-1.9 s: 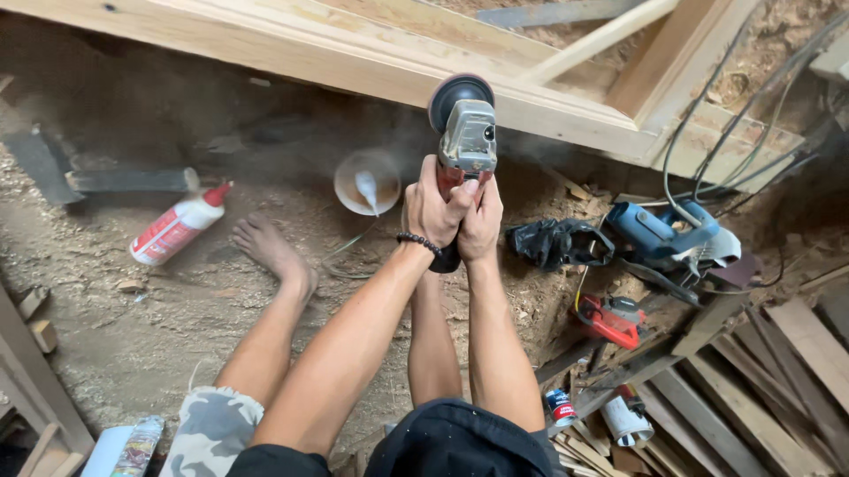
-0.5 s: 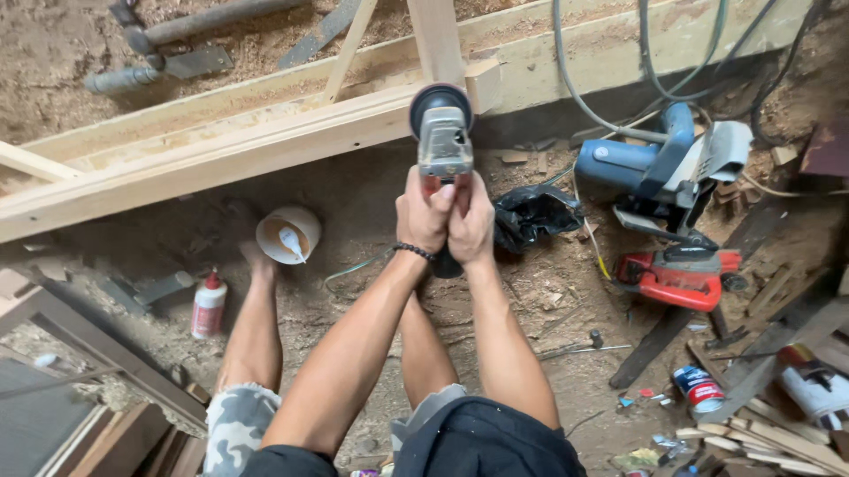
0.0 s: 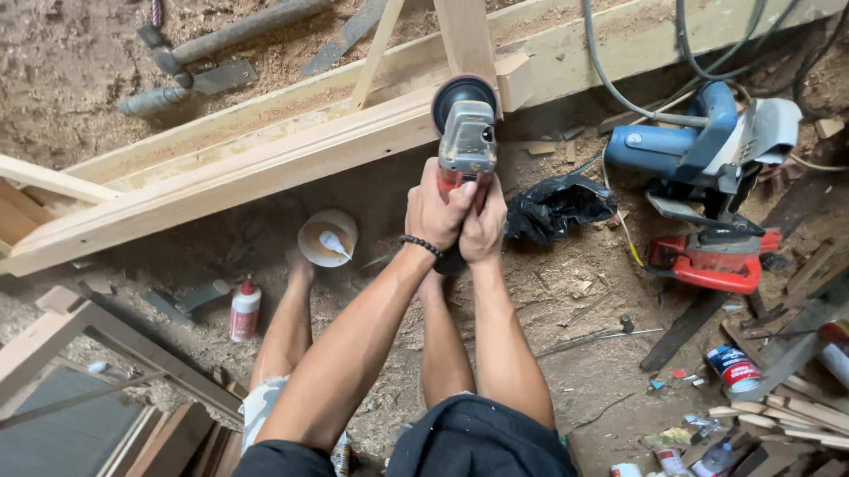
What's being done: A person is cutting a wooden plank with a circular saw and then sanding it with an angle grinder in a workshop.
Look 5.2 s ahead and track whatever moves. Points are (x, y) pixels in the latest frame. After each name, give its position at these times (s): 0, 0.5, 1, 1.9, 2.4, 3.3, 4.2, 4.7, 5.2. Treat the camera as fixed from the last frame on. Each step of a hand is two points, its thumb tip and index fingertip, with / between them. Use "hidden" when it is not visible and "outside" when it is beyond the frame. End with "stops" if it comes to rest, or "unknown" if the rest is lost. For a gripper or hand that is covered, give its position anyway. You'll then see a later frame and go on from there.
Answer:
red and black angle grinder with cord: (463, 172) (485, 171) (434, 73) (458, 163) (470, 163) (481, 181) (505, 186) (396, 213) (294, 243)
left hand: (476, 189)/(454, 180) (502, 192)/(473, 179) (450, 89)/(424, 86) (474, 180)/(444, 164) (484, 183)/(455, 168) (494, 198)/(466, 184) (520, 205)/(493, 194) (404, 229)/(400, 212) (295, 256)/(312, 243)
right hand: (472, 191)/(468, 189) (497, 190)/(485, 199) (446, 90)/(439, 96) (470, 181)/(454, 183) (479, 180)/(465, 182) (489, 196)/(475, 198) (512, 202)/(509, 201) (394, 233)/(404, 219) (291, 262)/(304, 252)

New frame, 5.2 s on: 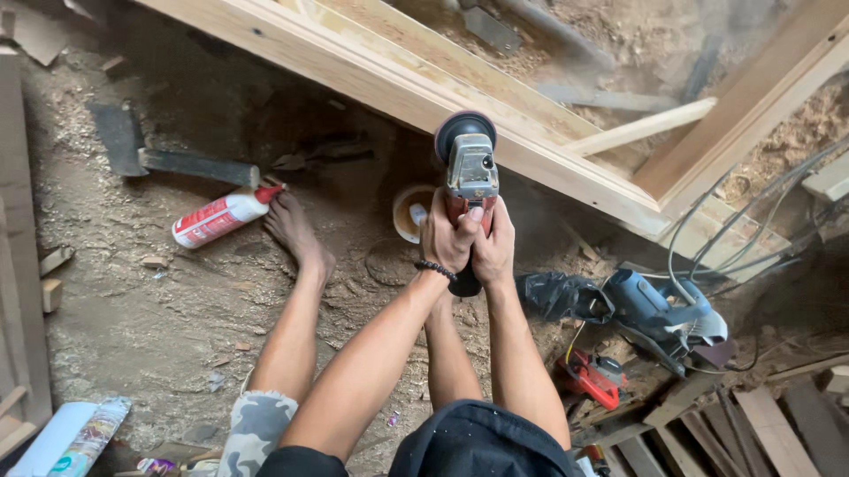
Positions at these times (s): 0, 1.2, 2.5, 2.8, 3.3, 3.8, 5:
red and black angle grinder with cord: (470, 201) (232, 69) (493, 271) (496, 282) (456, 283) (316, 305) (230, 464)
white cup of wood filler with spoon: (414, 213) (414, 213) (391, 195) (398, 213) (332, 277) (163, 270) (63, 212)
left hand: (480, 216)/(459, 208) (224, 71)/(241, 86) (351, 203)/(363, 218) (286, 211)/(285, 205) (318, 287)/(323, 290) (189, 281)/(201, 282) (163, 436)/(165, 421)
right hand: (468, 218)/(472, 215) (233, 90)/(257, 98) (501, 289)/(506, 277) (501, 298)/(506, 286) (462, 311)/(468, 291) (320, 320)/(329, 306) outside/(240, 462)

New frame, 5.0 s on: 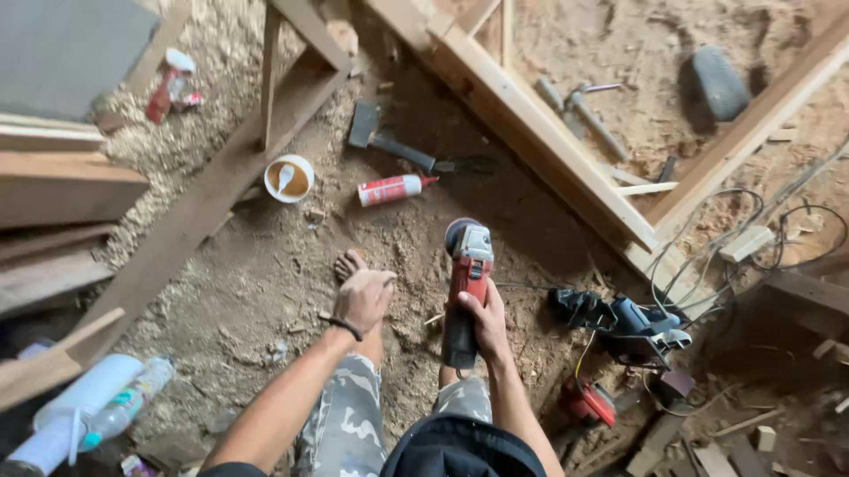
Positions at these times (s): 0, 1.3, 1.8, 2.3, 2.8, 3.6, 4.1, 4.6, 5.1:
red and black angle grinder with cord: (468, 285) (745, 452) (718, 408) (691, 293) (743, 346) (752, 468) (769, 334) (785, 381) (688, 302)
left hand: (389, 296)/(394, 286) outside (635, 399)/(686, 363) (691, 352)/(664, 282) (783, 397)/(704, 334) outside/(740, 459) (777, 364)/(752, 322) (790, 408)/(768, 375) (690, 328)/(683, 296)
right hand: (457, 304)/(465, 293) (703, 456)/(728, 420) outside outside/(841, 476) (724, 412)/(712, 398) (769, 445)/(749, 439) (799, 438)/(779, 431) (756, 383)/(747, 380) (731, 332)/(726, 327)

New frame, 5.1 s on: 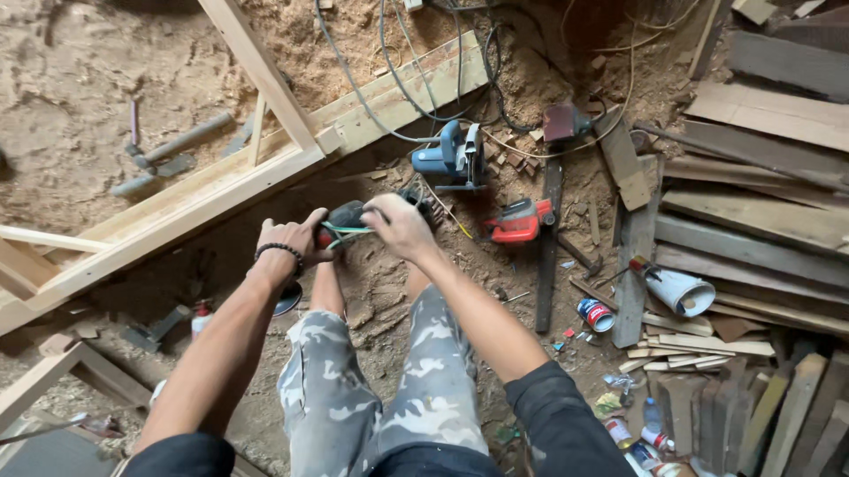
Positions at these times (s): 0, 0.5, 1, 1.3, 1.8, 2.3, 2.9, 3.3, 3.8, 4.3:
red and black angle grinder with cord: (322, 236) (336, 240) (333, 230) (315, 212) (322, 215) (337, 222) (395, 204) (387, 235) (257, 215) (249, 211)
blue circular saw: (451, 158) (450, 155) (478, 208) (464, 271) (443, 271) stops
black plastic bag: (414, 201) (414, 201) (414, 201) (414, 201) (414, 201) (399, 218) (586, 226) (595, 190) stops
left hand: (340, 261)/(325, 223) (346, 259)/(335, 225) (347, 253)/(335, 219) (320, 218)/(323, 202) (332, 234)/(325, 203) (347, 245)/(341, 217) (393, 215)/(394, 193) (391, 258)/(394, 227) (286, 260)/(273, 205) (252, 236)/(245, 217)
right hand: (367, 221)/(367, 213) (434, 134)/(457, 118) (473, 207)/(485, 188) (458, 266)/(466, 251) (441, 255)/(433, 262) (421, 217)/(422, 223) (585, 261)/(588, 261) (455, 212)/(442, 199) (357, 274)/(356, 273) (280, 175)/(309, 165)

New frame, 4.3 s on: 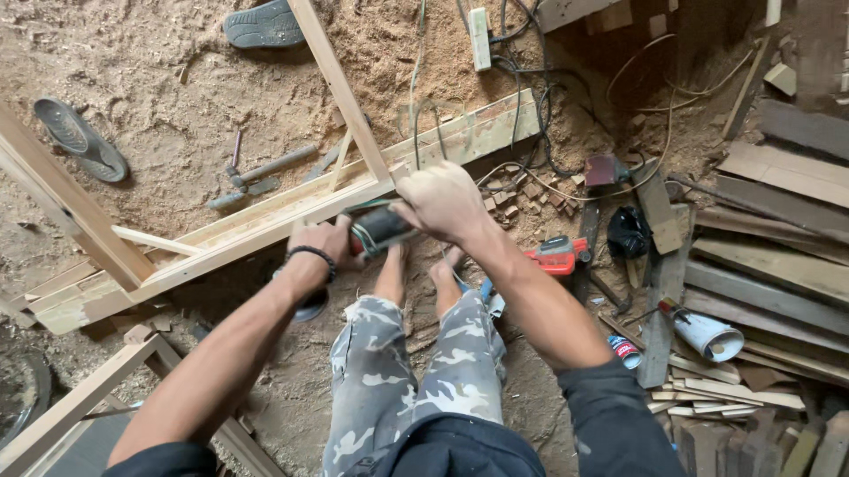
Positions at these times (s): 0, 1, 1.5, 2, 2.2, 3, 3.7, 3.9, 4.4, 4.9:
red and black angle grinder with cord: (352, 238) (264, 251) (253, 45) outside outside hidden hidden hidden outside outside
left hand: (354, 260)/(347, 244) (291, 307)/(303, 250) (325, 87)/(282, 45) outside outside unknown
right hand: (391, 215)/(412, 207) (364, 252)/(362, 248) (364, 88)/(391, 90) outside outside outside unknown

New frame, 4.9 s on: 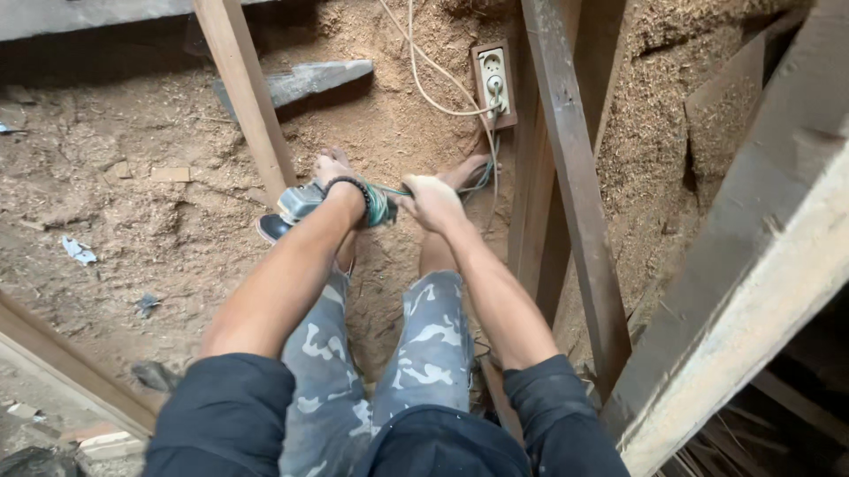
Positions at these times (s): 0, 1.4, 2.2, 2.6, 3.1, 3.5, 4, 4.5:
red and black angle grinder with cord: (338, 207) (378, 142) (374, 153) (367, 152) (373, 155) (362, 184) (283, 212) (399, 469)
power strip on wooden block: (494, 83) (494, 83) (442, 94) (448, 107) stops
left hand: (355, 184)/(336, 148) (384, 175)/(375, 139) (376, 184)/(365, 144) (367, 192)/(357, 150) (376, 192)/(367, 145) (367, 220)/(360, 171) (323, 289)/(297, 199) outside
right hand: (396, 204)/(404, 194) (453, 122)/(462, 122) (449, 111)/(461, 124) (444, 134)/(458, 148) (456, 143)/(448, 157) (433, 221)/(432, 247) (411, 307)/(407, 317) (479, 366)/(503, 360)

